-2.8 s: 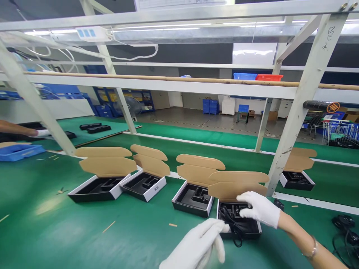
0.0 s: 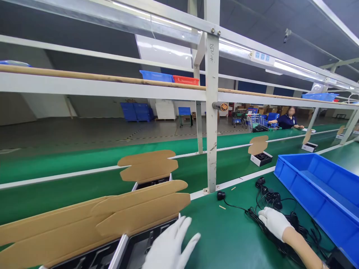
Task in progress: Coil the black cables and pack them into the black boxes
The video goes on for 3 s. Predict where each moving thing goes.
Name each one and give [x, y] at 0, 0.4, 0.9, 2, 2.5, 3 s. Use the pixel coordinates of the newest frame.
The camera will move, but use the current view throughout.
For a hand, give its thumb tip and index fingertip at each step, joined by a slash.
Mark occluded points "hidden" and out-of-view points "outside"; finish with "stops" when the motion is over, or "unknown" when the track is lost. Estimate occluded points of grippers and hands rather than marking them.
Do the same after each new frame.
black cable with round plug: [225, 199] [223, 212] [222, 210] hidden hidden [182, 263]
black cylindrical tool with orange end: [220, 106] [220, 106] [220, 106] [221, 106] [217, 142] [215, 141]
right hand: [261, 217]/[259, 216] [261, 226]/[260, 223] [264, 216]/[264, 213] [211, 108]/[213, 103] [209, 141]/[212, 135] [217, 149]/[220, 145]

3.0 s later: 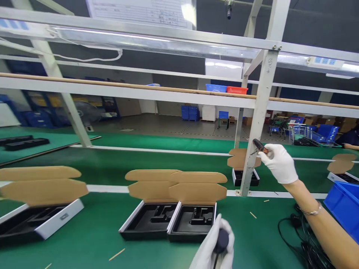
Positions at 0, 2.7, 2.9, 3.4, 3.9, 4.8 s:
black box with open cardboard lid: [194, 213] [194, 213] [194, 213] [194, 213] [194, 213] [216, 212]
black cable with round plug: [221, 243] [194, 225] [192, 223] [207, 206] [211, 208] [214, 227]
left hand: [218, 215]/[227, 234] [177, 234]/[178, 262] [182, 222]/[191, 238] [207, 194]/[209, 217] [210, 201]/[209, 209] [194, 238]/[193, 213]
right hand: [261, 154]/[264, 151] [219, 211]/[218, 209] [200, 230]/[199, 199] [214, 198]/[206, 188] [217, 207]/[214, 207] [218, 249]/[219, 225]

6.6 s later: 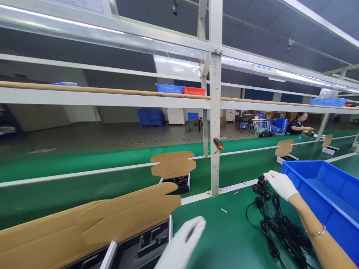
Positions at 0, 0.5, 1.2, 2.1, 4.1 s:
black cable with round plug: [263, 183] [245, 180] [195, 225] [200, 220] outside
left hand: [205, 227]/[209, 221] [248, 196]/[245, 191] [189, 207]/[194, 215] [190, 200]/[206, 204] outside
right hand: [267, 176]/[267, 181] [246, 175]/[250, 186] [219, 150]/[224, 145] [207, 198]/[212, 205] [147, 245]/[150, 241]

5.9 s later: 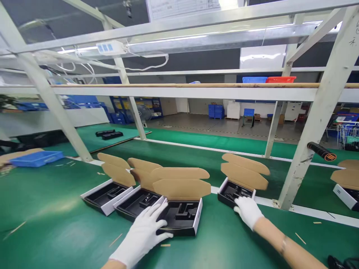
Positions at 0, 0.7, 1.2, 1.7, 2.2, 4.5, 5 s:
black box with open cardboard lid: [239, 187] [324, 197] stops
black box with open cardboard lid: [179, 208] [213, 211] [234, 214] stops
black box with open cardboard lid: [140, 197] [172, 202] [196, 206] stops
black cable with round plug: hidden [344, 267] [346, 267] outside outside [301, 260] [264, 212]
right hand: [237, 207]/[236, 207] [320, 227]/[321, 234] outside outside outside outside/[302, 250] [271, 218]/[265, 203]

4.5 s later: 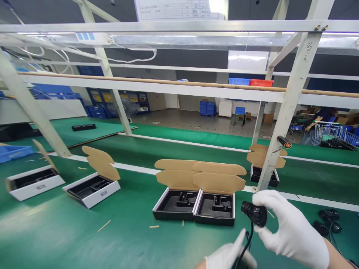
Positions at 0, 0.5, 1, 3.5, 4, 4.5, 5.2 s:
black box with open cardboard lid: [177, 196] [177, 196] [177, 196] hidden hidden [215, 187] [215, 187]
black cable with round plug: [254, 215] [238, 192] [201, 217] [195, 161] hidden hidden hidden
black cable with round plug: hidden [298, 225] [298, 225] [298, 225] [301, 224] [275, 216] [248, 189]
right hand: [262, 219]/[252, 206] [244, 197]/[241, 187] [220, 202]/[219, 202] [241, 200]/[245, 203] [308, 230]/[306, 235] [278, 229]/[281, 237] [285, 161]/[289, 160]

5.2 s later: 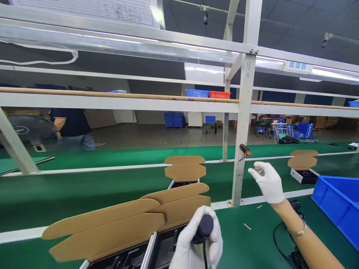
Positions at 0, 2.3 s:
black cable with round plug: [204, 228] [236, 231]
right hand: [250, 170]/[254, 168] [229, 244]/[228, 227]

